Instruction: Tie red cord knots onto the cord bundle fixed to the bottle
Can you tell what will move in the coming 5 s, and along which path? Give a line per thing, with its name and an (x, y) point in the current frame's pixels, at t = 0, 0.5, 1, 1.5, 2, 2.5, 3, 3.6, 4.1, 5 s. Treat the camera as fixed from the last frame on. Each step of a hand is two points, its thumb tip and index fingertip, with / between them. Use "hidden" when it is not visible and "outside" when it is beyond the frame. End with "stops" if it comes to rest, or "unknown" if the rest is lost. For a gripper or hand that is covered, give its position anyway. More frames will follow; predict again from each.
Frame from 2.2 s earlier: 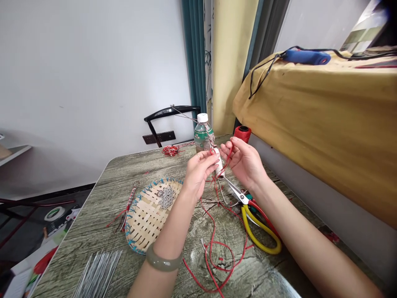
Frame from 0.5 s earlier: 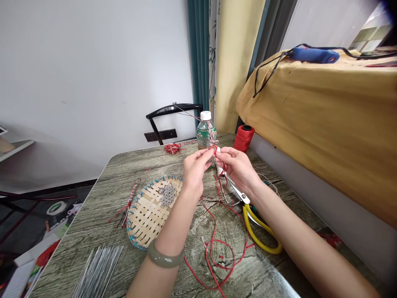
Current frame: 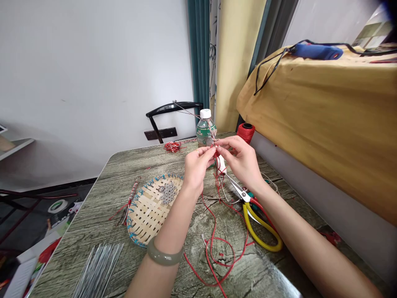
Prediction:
knotted red cord bundle: (216, 149) (213, 149) (210, 149) (212, 149) (211, 149) (208, 146) (208, 148) (210, 149) (211, 148) (204, 150)
loose red cord: (211, 274) (211, 274) (211, 274) (211, 274) (211, 274) (211, 274) (219, 244) (232, 164) (222, 177) (248, 236)
long red cord: (215, 223) (215, 223) (215, 222) (230, 149) outside stops
left hand: (217, 148)/(218, 149) (215, 146)/(215, 147) (212, 145)/(212, 145) (215, 145)/(214, 145) (215, 148)/(214, 147) (208, 148)/(209, 144) (209, 148)/(211, 145) (210, 149)/(213, 145) (212, 149)/(213, 146) (208, 149)/(208, 148)
right hand: (220, 149)/(216, 145) (222, 164)/(225, 166) (215, 185)/(218, 184) (225, 113)/(230, 121) (173, 119)/(176, 128) (205, 207)/(209, 209) (234, 213)/(238, 216) (229, 144)/(224, 136) (222, 153)/(223, 154) (301, 279)/(302, 279)

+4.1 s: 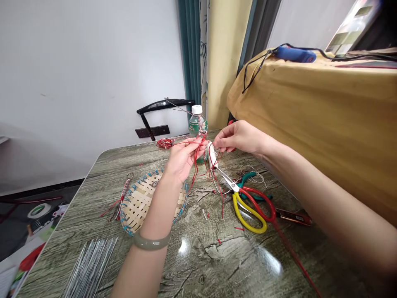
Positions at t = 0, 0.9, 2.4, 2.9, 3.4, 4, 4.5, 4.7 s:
loose red cord: (212, 167) (235, 217) (255, 247) stops
right hand: (212, 146)/(213, 147) (276, 244)/(277, 244) (177, 109)/(172, 116) (218, 139)/(216, 145) (208, 138)/(201, 138) (232, 145)/(235, 145) (207, 141)/(205, 145) (206, 153)/(205, 155)

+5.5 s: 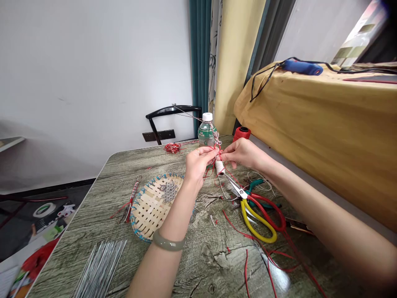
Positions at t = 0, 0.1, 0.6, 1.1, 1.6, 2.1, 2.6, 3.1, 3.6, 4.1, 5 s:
knotted red cord bundle: (219, 153) (219, 152) (218, 154) (221, 157) (216, 162) (218, 163) (218, 165) (219, 163) (213, 155) stops
left hand: (222, 150)/(217, 149) (220, 149)/(216, 149) (220, 149)/(217, 149) (220, 150)/(217, 151) (219, 151)/(216, 151) (219, 151)/(223, 153) (220, 154)/(222, 154) (223, 158)/(224, 157) (213, 154)/(216, 163) (210, 151)/(211, 157) (213, 151)/(216, 153)
right hand: (217, 159)/(221, 162) (215, 156)/(219, 163) (216, 158)/(219, 166) (223, 172)/(223, 172) (209, 193)/(215, 203) (220, 199)/(217, 213) (220, 216)/(222, 231) (231, 181)/(229, 183) (219, 155)/(215, 159) (219, 156)/(217, 160) (283, 255)/(289, 260)

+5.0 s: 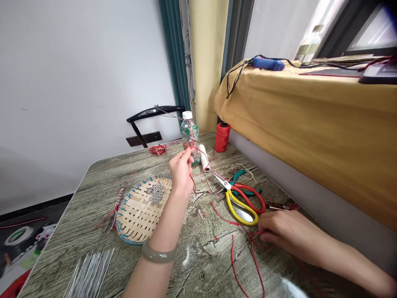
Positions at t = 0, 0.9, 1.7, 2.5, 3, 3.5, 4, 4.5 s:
knotted red cord bundle: (192, 152) (195, 152) (200, 149) (206, 155) (211, 162) (215, 170) (213, 162) (210, 161)
right hand: (261, 233)/(267, 237) (193, 145)/(189, 144) (187, 127)/(155, 119) (213, 145)/(209, 147) (216, 180)/(210, 184) (220, 196)/(218, 205) (268, 218)/(272, 222) (265, 226)/(261, 230)

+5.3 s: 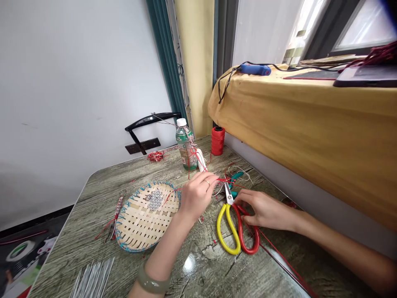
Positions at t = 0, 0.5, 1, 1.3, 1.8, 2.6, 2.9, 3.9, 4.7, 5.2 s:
knotted red cord bundle: (202, 165) (201, 165) (201, 165) (204, 166) (208, 164) (208, 164) (207, 165) (208, 170) (210, 167) (213, 163)
scissors with yellow and red handles: (234, 215) (243, 245) (245, 250) (236, 250) (238, 261) (244, 254) stops
long red cord: (285, 261) (289, 278) (294, 292) outside (289, 297) (290, 285) (282, 273) (309, 281) (291, 274) (276, 252)
left hand: (216, 181)/(221, 179) (215, 181)/(219, 178) (216, 180)/(220, 179) (217, 182)/(222, 183) (224, 183)/(228, 183) (223, 185)/(229, 181) (220, 188)/(226, 182) (220, 197)/(228, 190) (226, 198)/(232, 196) (238, 185)/(245, 182)
right hand: (247, 216)/(235, 208) (241, 222)/(242, 223) (243, 221)/(249, 231) (244, 225)/(240, 230) (233, 231)/(231, 239) (252, 223)/(241, 215) (248, 224)/(241, 216) (255, 205)/(246, 201) (246, 208)/(248, 219) (256, 194)/(265, 206)

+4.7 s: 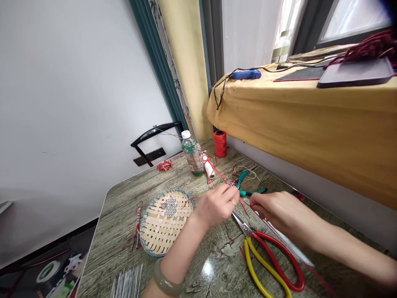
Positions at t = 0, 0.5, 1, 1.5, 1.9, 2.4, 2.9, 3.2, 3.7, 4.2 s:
knotted red cord bundle: (217, 171) (219, 168) (225, 166) (223, 169) (227, 170) (229, 171) (230, 171) (222, 165) (230, 167) (233, 169)
long red cord: (297, 252) (290, 237) (302, 243) (294, 243) (305, 253) (317, 258) (320, 256) (299, 236) (289, 214) (295, 217)
left hand: (236, 198)/(242, 195) (245, 185)/(251, 182) (261, 190)/(268, 192) (255, 191)/(261, 193) (259, 194)/(264, 196) (267, 199)/(272, 201) (290, 221)/(266, 197) (265, 195)/(251, 182) (257, 192)/(264, 185) (281, 204)/(281, 194)
right hand: (256, 205)/(259, 214) (263, 191)/(272, 201) (275, 197)/(272, 198) (264, 199)/(255, 188) (266, 202)/(258, 187) (274, 201)/(272, 206) (272, 194)/(278, 205) (254, 181)/(260, 188) (274, 188)/(276, 194) (278, 193)/(282, 198)

